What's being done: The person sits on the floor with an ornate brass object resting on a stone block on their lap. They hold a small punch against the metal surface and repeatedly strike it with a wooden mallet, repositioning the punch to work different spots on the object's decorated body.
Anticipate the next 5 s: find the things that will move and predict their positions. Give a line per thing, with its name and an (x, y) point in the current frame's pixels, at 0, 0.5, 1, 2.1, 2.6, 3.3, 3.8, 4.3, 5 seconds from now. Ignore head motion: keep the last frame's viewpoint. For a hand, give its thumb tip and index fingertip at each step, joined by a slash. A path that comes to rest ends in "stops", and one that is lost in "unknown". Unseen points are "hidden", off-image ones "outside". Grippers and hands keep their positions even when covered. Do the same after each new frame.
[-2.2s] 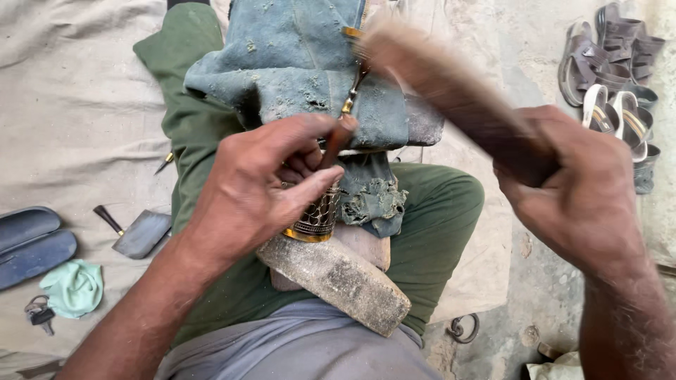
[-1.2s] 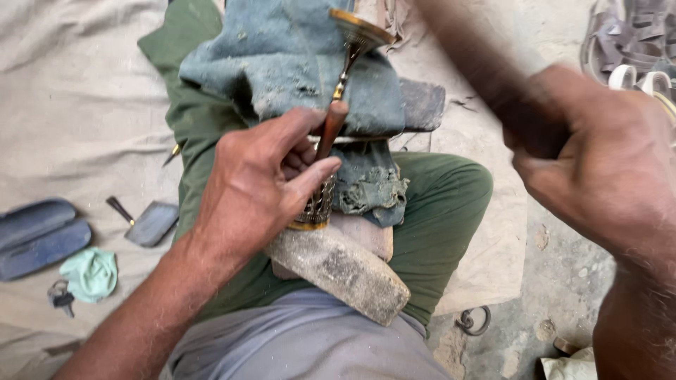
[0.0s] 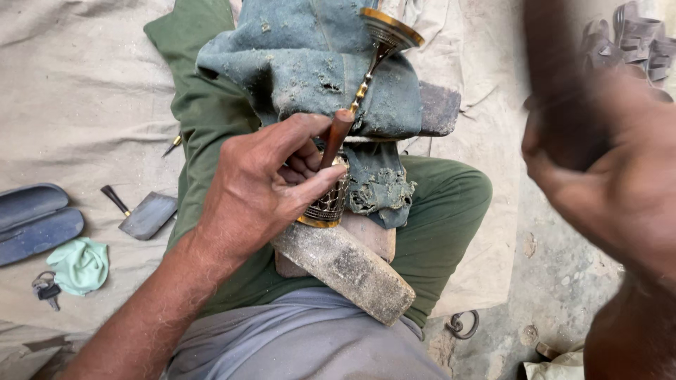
wooden mallet stick: (555, 63) (610, 118) (577, 215) (464, 161) (417, 174) (369, 154) (429, 114) (437, 180) (432, 173)
small wooden-handled punch: (335, 139) (357, 151) (201, 120) (304, 189) (324, 191) (326, 190) (334, 186) (338, 188) (340, 186)
left hand: (339, 174)/(336, 124) (358, 182)/(361, 131) (235, 150)/(209, 122) (329, 196)/(302, 167) (337, 201)/(322, 168) (335, 203)/(322, 174) (343, 204)/(336, 167) (340, 203)/(333, 172) (340, 202)/(338, 164)
right hand: (508, 142)/(520, 110) (524, 159)/(528, 134) (463, 222)/(491, 212) (482, 234)/(506, 192) (510, 209)/(513, 163) (490, 210)/(487, 168) (486, 188)/(486, 159) (510, 218)/(516, 195) (507, 211)/(508, 189)

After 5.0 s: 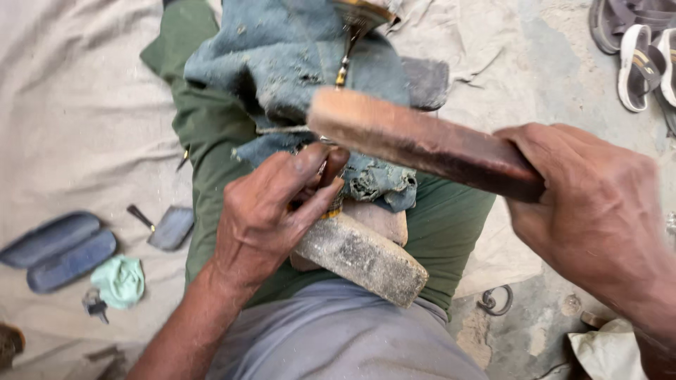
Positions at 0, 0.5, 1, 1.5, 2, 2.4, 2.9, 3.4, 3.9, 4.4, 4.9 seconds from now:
wooden mallet stick: (428, 144) (463, 105) (562, 90) (452, 100) (331, 62) (344, 48) (369, 54) (406, 123) (403, 104) (460, 49) (444, 86)
small wooden-handled punch: (332, 169) (333, 167) (298, 151) (271, 158) (287, 156) (290, 155) (295, 156) (299, 162) (304, 155) stops
left hand: (335, 184)/(325, 146) (339, 185)/(334, 146) (319, 178)/(306, 129) (304, 170)/(267, 147) (311, 170)/(276, 139) (312, 174)/(282, 138) (314, 176)/(288, 136) (315, 174)/(288, 132) (317, 179)/(297, 139) (318, 180)/(302, 133) (317, 178)/(299, 128)
right hand: (511, 171)/(509, 148) (505, 175)/(505, 140) (484, 187)/(502, 164) (473, 185)/(476, 152) (474, 100)/(462, 53) (487, 105)/(478, 58) (491, 109)/(486, 67) (510, 119)/(505, 85) (524, 134)/(514, 95) (506, 129)/(508, 95) (536, 145)/(541, 113)

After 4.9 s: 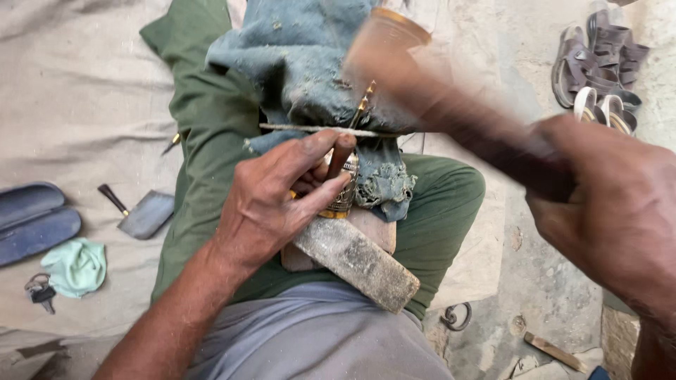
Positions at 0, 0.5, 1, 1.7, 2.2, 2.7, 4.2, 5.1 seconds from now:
wooden mallet stick: (459, 114) (441, 135) (531, 228) (524, 151) (483, 117) (462, 107) (419, 115) (583, 105)
small wooden-handled punch: (338, 158) (340, 158) (194, 112) (367, 142) (381, 142) (379, 139) (371, 137) (370, 132)
left hand: (342, 180)/(336, 131) (342, 180)/(342, 130) (226, 126)/(199, 94) (367, 171)/(371, 118) (375, 170)/(390, 121) (373, 166)/(377, 118) (371, 161)/(367, 113) (369, 166)/(373, 110)
right hand: (533, 176)/(540, 149) (523, 174)/(526, 150) (420, 222)/(445, 203) (454, 219)/(466, 206) (500, 170)/(508, 149) (490, 162)/(501, 146) (493, 150)/(496, 127) (520, 159)/(532, 129)

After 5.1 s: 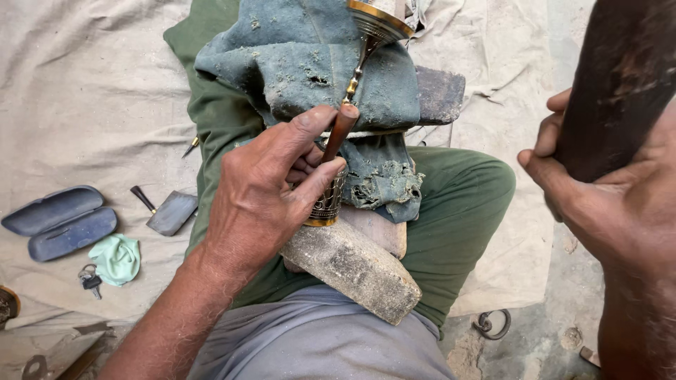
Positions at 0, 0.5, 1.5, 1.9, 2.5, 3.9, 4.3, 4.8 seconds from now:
wooden mallet stick: (618, 84) (454, 132) (530, 94) (473, 146) (474, 150) (458, 248) (463, 249) (544, 262)
small wooden-handled punch: (337, 134) (333, 144) (206, 156) (238, 147) (307, 150) (377, 209) (378, 207) (376, 200)
left hand: (340, 171)/(335, 109) (337, 168)/(322, 109) (237, 179)/(201, 138) (266, 178)/(240, 142) (314, 186)/(310, 133) (393, 229)/(380, 209) (380, 230)/(372, 205) (379, 213)/(377, 197)
right hand: (531, 157)/(547, 119) (539, 168)/(548, 127) (471, 159)/(488, 134) (434, 180)/(445, 159) (439, 182)/(452, 165) (430, 263)/(445, 264) (430, 267)/(445, 264) (449, 255)/(467, 256)

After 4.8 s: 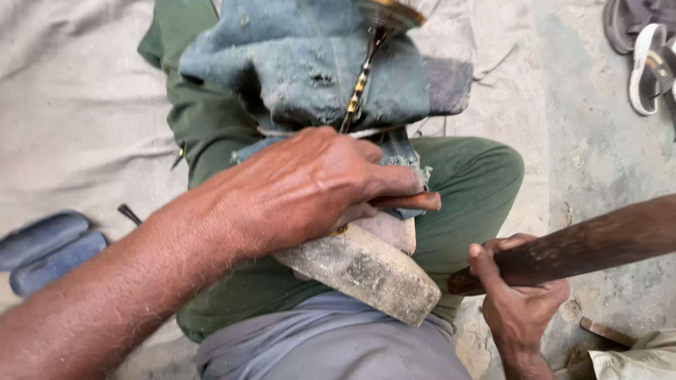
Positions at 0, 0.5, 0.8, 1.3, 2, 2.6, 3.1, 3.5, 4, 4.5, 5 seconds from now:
wooden mallet stick: (570, 248) (553, 223) (584, 217) (568, 209) (585, 196) (494, 188) (555, 163) (621, 148) (668, 130) (673, 135) outside
small wooden-handled punch: (402, 202) (399, 193) (396, 189) (389, 186) (367, 159) (373, 176) (372, 166) (373, 163) (377, 160) (362, 158) (357, 155)
left hand: (409, 217)/(402, 198) (372, 207)/(406, 183) (376, 207)/(417, 167) (363, 204)/(403, 170) (351, 202)/(378, 147) (357, 205)/(390, 150) (355, 198)/(387, 143) (351, 196)/(387, 143) (355, 189)/(382, 125) (348, 192)/(381, 126) (344, 190)/(368, 120)
right hand: (469, 248)/(487, 247) (475, 241)/(492, 236) (489, 239)/(508, 228) (494, 238)/(512, 230) (481, 246)/(505, 219) (510, 218)/(519, 198) (515, 204)/(528, 183) (523, 202)/(535, 177) (530, 194)/(546, 170) (540, 191)/(548, 165) (547, 190)/(557, 170)

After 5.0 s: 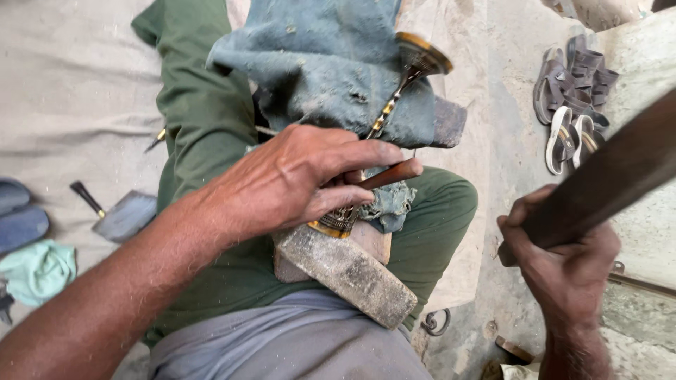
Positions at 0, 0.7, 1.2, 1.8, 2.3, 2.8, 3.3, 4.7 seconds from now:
wooden mallet stick: (597, 179) (438, 176) (379, 149) (455, 184) (466, 259) (458, 267) (528, 283) (568, 267)
small wooden-handled punch: (387, 176) (346, 166) (312, 188) (367, 195) (408, 233) (406, 235) (407, 229) (396, 217)
ornate brass goblet: (370, 137) (370, 137) (361, 166) (370, 156) stops
left hand: (369, 204)/(402, 150) (348, 198)/(361, 158) (304, 218)/(316, 178) (363, 226)/(385, 182) (401, 236)/(427, 232) (395, 236)/(418, 233) (383, 235)/(433, 233) (372, 220)/(412, 206)
right hand: (508, 224)/(517, 209) (444, 219)/(446, 204) (370, 229)/(366, 199) (404, 237)/(420, 220) (417, 283)/(432, 281) (427, 283)/(446, 280) (452, 273)/(464, 274) (486, 256)/(504, 255)

